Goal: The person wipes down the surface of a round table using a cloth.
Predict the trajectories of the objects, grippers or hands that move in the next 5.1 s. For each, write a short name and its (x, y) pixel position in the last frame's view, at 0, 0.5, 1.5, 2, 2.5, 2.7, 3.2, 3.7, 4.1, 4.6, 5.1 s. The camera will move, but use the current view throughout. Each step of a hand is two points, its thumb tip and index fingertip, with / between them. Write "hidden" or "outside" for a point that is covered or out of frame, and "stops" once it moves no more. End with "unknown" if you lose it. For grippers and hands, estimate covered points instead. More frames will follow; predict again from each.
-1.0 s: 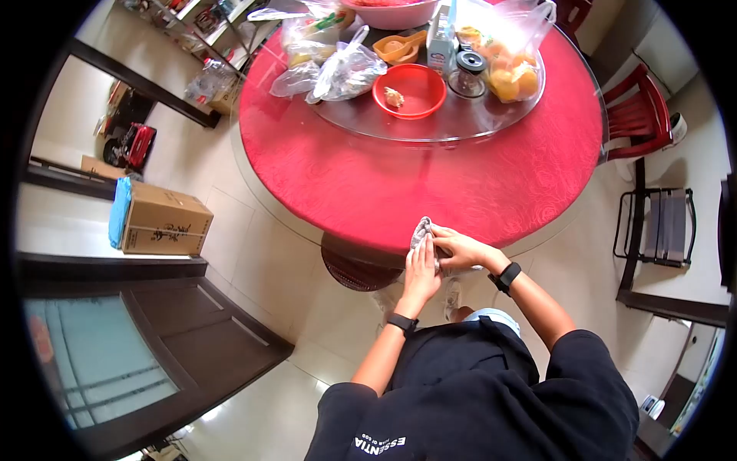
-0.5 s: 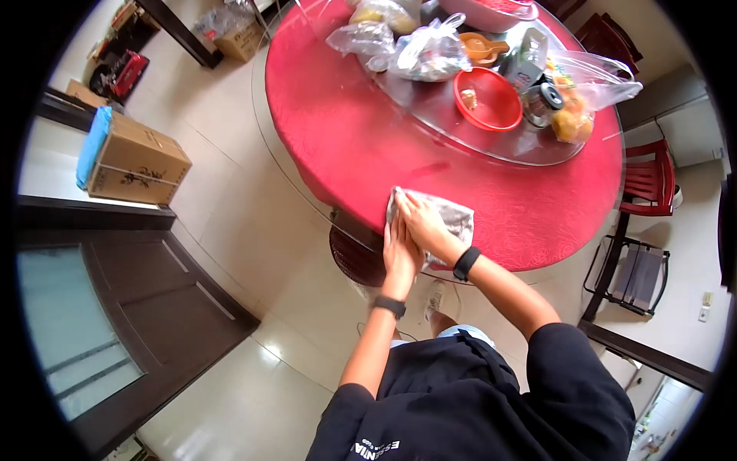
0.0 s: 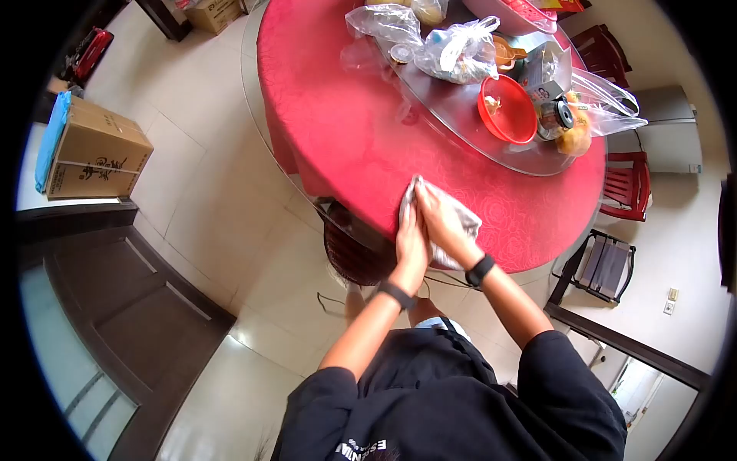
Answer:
grey cleaning cloth: (442, 219) (441, 220) (444, 227) (448, 236) (474, 263) (480, 265) (370, 217) (361, 224) (451, 285) (461, 275) (308, 279)
left hand: (425, 227)/(423, 199) (414, 214)/(421, 187) (410, 230)/(421, 204) (431, 268)/(433, 226) (443, 292)/(463, 260) (449, 289)/(475, 261) (341, 237)/(348, 214) (333, 251)/(337, 217) (429, 290)/(440, 272) (431, 273)/(435, 251) (290, 291)/(292, 269)
right hand: (426, 209)/(420, 184) (423, 208)/(418, 182) (418, 221)/(417, 197) (426, 243)/(416, 218) (466, 291)/(474, 258) (462, 294)/(475, 256) (366, 240)/(356, 208) (356, 245)/(346, 216) (475, 291)/(465, 272) (486, 294)/(479, 273) (315, 289)/(303, 268)

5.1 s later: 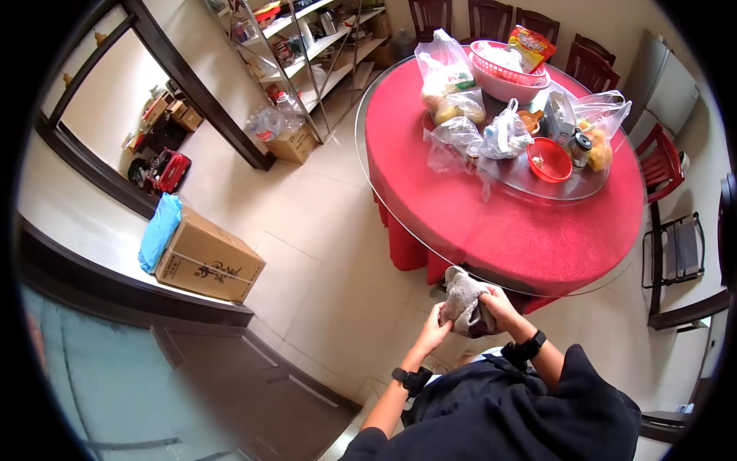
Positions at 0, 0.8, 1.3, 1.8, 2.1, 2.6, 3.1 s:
grey cleaning cloth: (465, 301) (463, 221) (478, 219) (448, 191) (402, 169) (420, 199) (445, 224)
left hand: (451, 319)/(450, 304) (441, 225)/(444, 214) (463, 195)/(454, 196) (406, 185)/(417, 182) (365, 169)/(371, 158) (392, 211)/(412, 193) (413, 227)/(438, 218)
right hand: (475, 298)/(464, 288) (486, 234)/(480, 218) (457, 243)/(464, 231) (423, 206)/(447, 187) (375, 185)/(392, 163) (391, 214)/(414, 196) (410, 233)/(440, 225)

